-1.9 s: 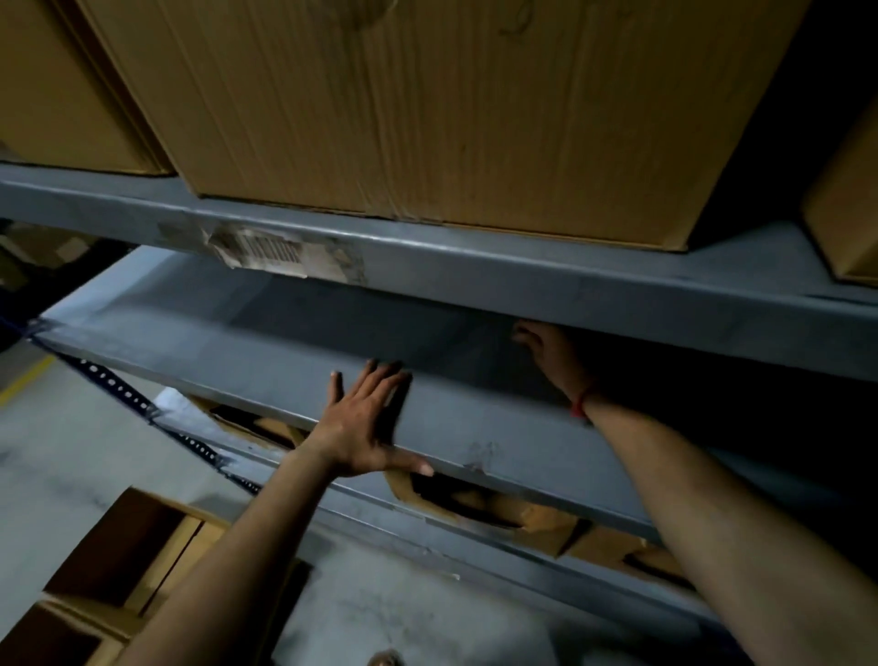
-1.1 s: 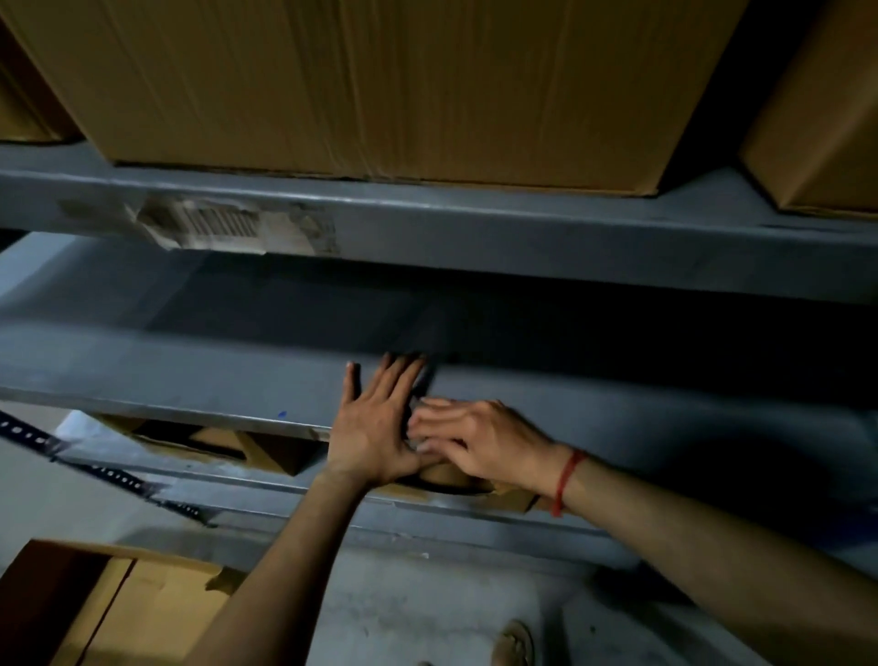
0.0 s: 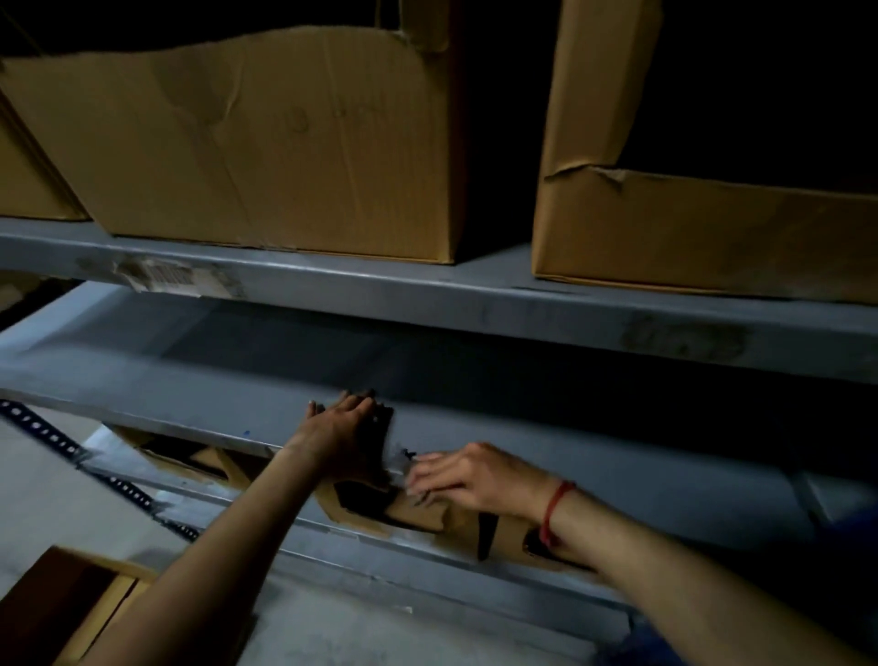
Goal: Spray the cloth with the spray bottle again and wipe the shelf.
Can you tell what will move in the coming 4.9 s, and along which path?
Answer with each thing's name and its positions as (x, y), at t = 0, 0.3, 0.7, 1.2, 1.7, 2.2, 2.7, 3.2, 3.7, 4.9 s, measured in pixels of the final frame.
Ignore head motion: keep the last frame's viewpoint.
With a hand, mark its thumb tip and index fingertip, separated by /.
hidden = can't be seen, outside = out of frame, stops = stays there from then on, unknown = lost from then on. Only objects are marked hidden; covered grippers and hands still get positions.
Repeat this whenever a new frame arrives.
grey cleaning cloth: (403, 474) (522, 391) (555, 383) (563, 420) (605, 451) (659, 475) (736, 497) (776, 518) (682, 455) (523, 480)
left hand: (384, 484)/(375, 393) (476, 506)/(437, 400) (497, 498)/(444, 408) (515, 507)/(458, 414) (617, 538)/(587, 420) (616, 525)/(591, 426) (616, 525)/(592, 435) (616, 525)/(589, 439) (621, 525)/(591, 423) (536, 506)/(509, 463)
right hand: (428, 498)/(414, 495) (523, 396)/(516, 391) (563, 397)/(554, 397) (565, 431)/(551, 428) (610, 465)/(598, 457) (657, 486)/(644, 471) (735, 524)/(720, 502) (806, 612)/(805, 577) (668, 473)/(664, 467) (527, 469)/(527, 433)

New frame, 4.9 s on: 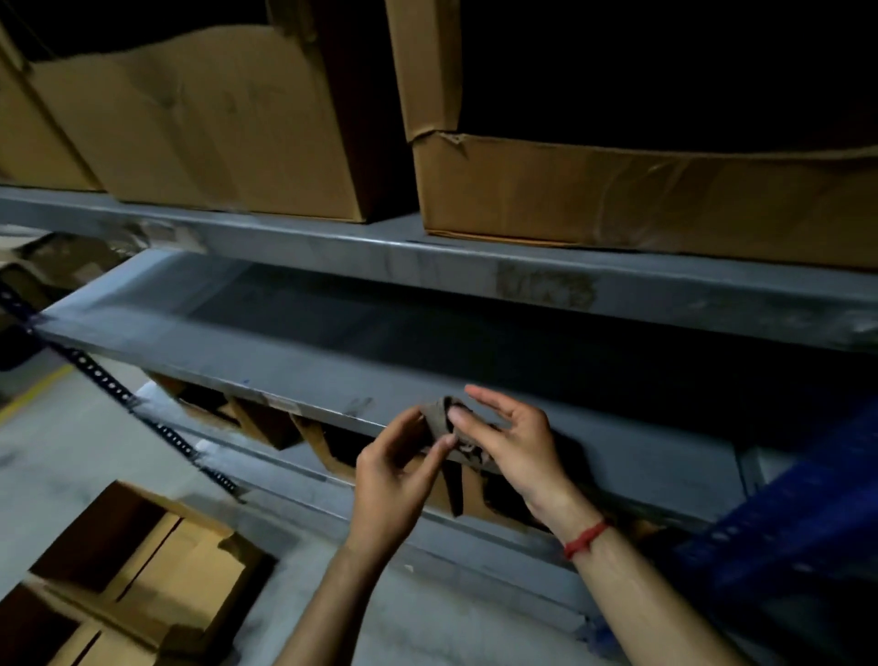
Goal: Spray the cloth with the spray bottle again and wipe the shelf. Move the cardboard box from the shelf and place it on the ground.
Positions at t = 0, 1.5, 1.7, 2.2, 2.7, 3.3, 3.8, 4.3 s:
grey cleaning cloth: (453, 426) hidden outside outside hidden hidden hidden hidden
left hand: (457, 446)/(439, 409) outside outside outside (625, 523)/(586, 446) outside/(139, 613) outside outside

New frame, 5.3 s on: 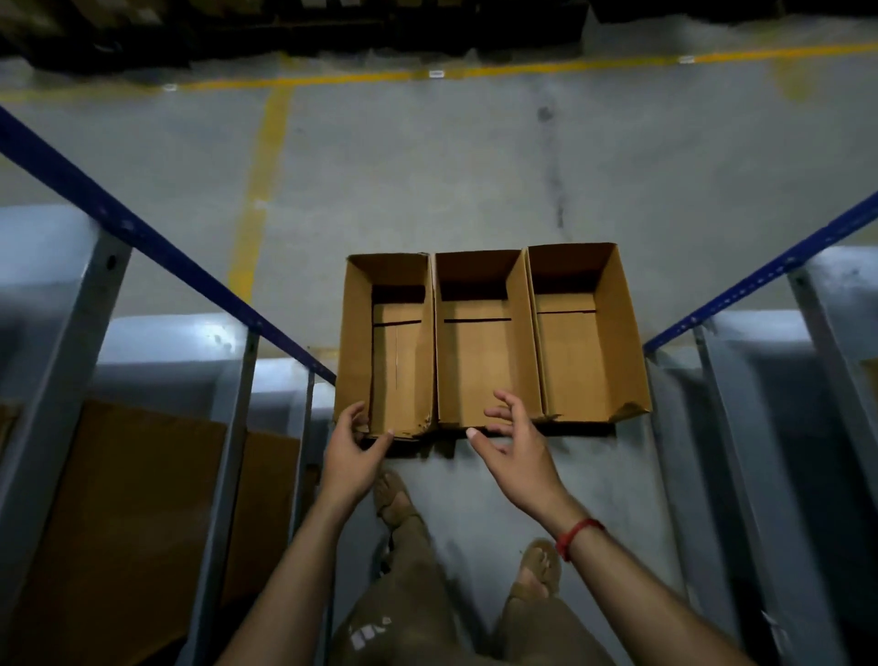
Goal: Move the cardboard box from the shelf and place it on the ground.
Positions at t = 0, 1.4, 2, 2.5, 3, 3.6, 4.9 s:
torn open cardboard box: (388, 346) (392, 349) (386, 331) (390, 292) (451, 281) (611, 273) outside
left hand: (390, 432)/(363, 401) (348, 414)/(338, 410) (330, 386)/(319, 376) (304, 356)/(299, 335) (342, 352)/(343, 317) (481, 385)/(494, 336) outside
right hand: (471, 430)/(496, 390) (417, 412)/(433, 403) (433, 389)/(432, 374) (446, 375)/(456, 356) (515, 358)/(529, 346) (786, 434)/(793, 404) unknown

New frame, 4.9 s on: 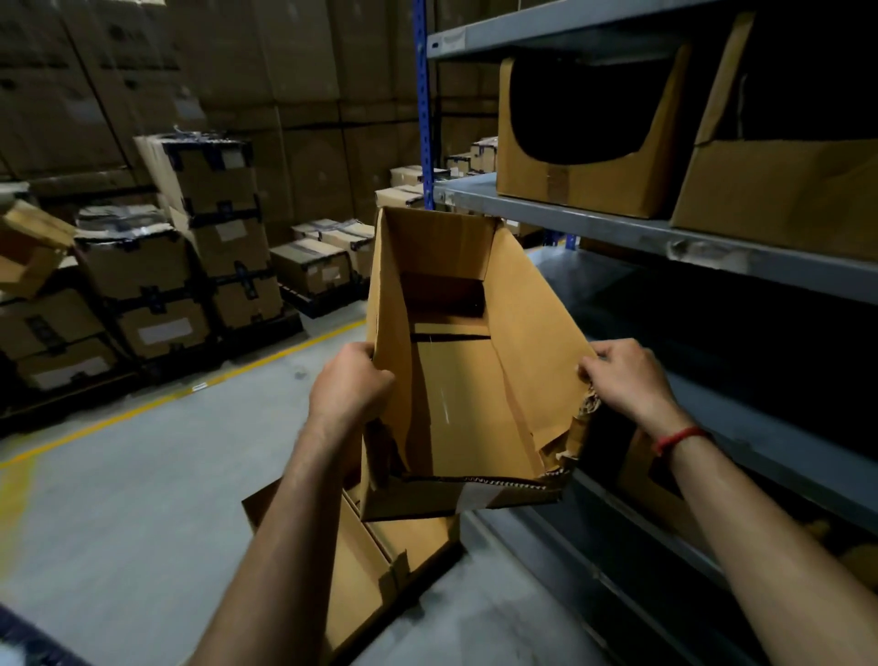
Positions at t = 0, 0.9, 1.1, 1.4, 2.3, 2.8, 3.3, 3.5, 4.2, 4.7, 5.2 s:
torn open cardboard box: (466, 368) (645, 386) (678, 392) (774, 420) outside outside outside outside outside hidden hidden
left hand: (382, 372)/(380, 346) (579, 352)/(566, 352) (638, 338)/(610, 340) (723, 388)/(697, 338) outside outside outside outside (686, 541)/(638, 496) (461, 538)/(425, 517) (350, 532)/(320, 529)
right hand: (583, 359)/(574, 367) (796, 358)/(784, 357) (851, 363)/(844, 357) outside outside outside outside outside (753, 544)/(786, 516) (513, 507)/(525, 476) (391, 490)/(399, 474)

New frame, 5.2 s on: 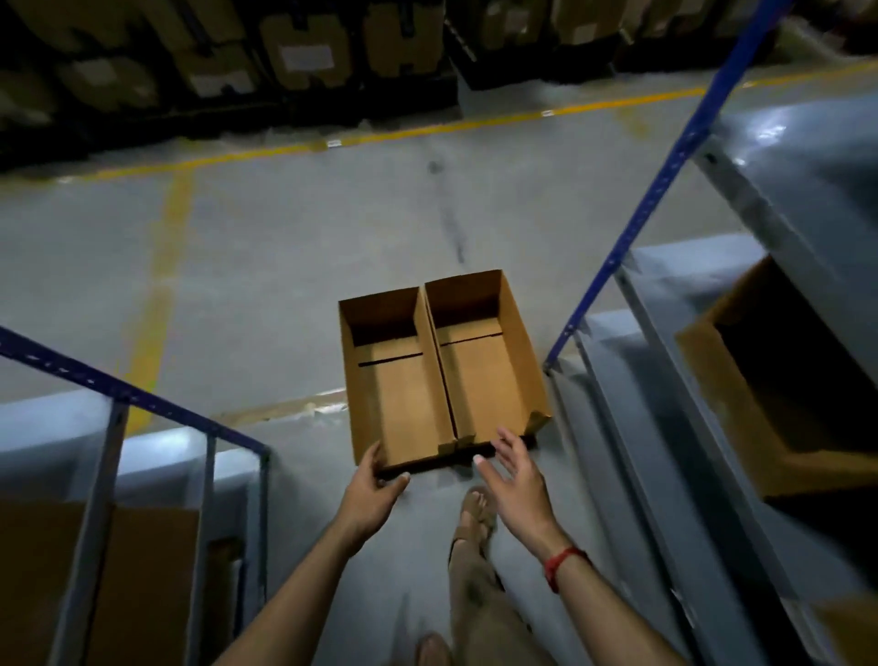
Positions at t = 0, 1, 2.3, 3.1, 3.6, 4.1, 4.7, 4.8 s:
open cardboard box with square cutout: (395, 382) (391, 366) (354, 334) (347, 296) (456, 344) outside outside hidden
left hand: (408, 476)/(377, 442) (366, 449)/(337, 439) (290, 403)/(292, 394) (176, 380)/(200, 363) (148, 380)/(192, 325) outside/(454, 616) unknown
right hand: (476, 460)/(497, 429) (435, 430)/(446, 423) (415, 383)/(422, 362) (476, 321)/(466, 288) (761, 484)/(708, 428) unknown

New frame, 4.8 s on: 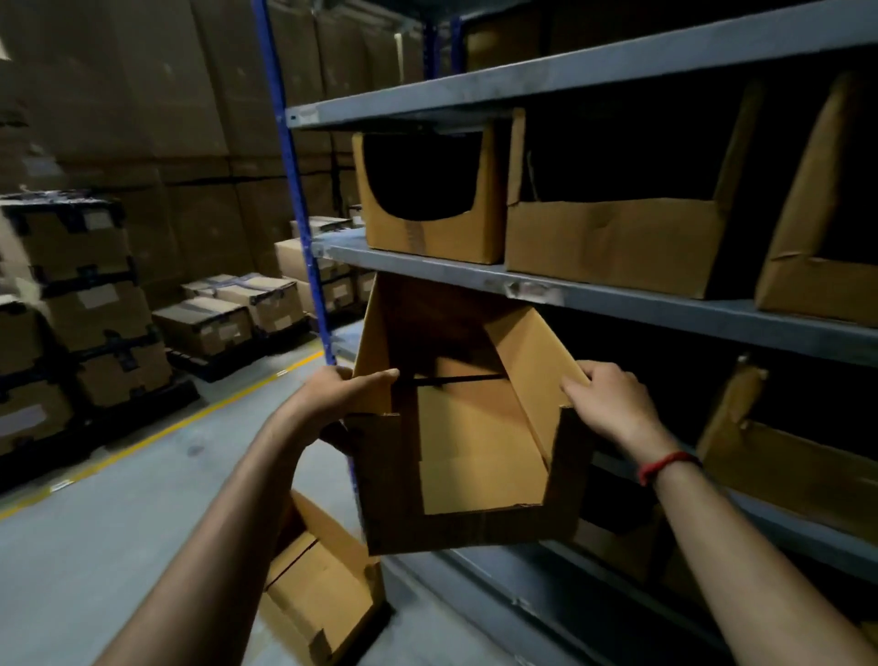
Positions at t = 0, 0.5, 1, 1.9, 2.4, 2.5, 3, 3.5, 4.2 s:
open cardboard box with square cutout: (464, 415) (523, 386) (537, 371) (574, 359) (570, 358) (571, 356) (579, 361) (579, 361) hidden
left hand: (397, 376)/(375, 392) (483, 371)/(459, 326) (500, 332)/(483, 306) (546, 328)/(543, 316) (546, 333)/(536, 319) (545, 335)/(538, 320) (526, 402)/(506, 365) (434, 460)/(416, 433) (273, 516)/(255, 511)
right hand: (564, 373)/(563, 371) (584, 378)/(634, 353) (602, 360)/(651, 341) (652, 355)/(667, 367) (650, 356)/(666, 354) (649, 357)/(669, 356) (595, 398)/(671, 394) (482, 435)/(517, 409) (327, 480)/(342, 457)

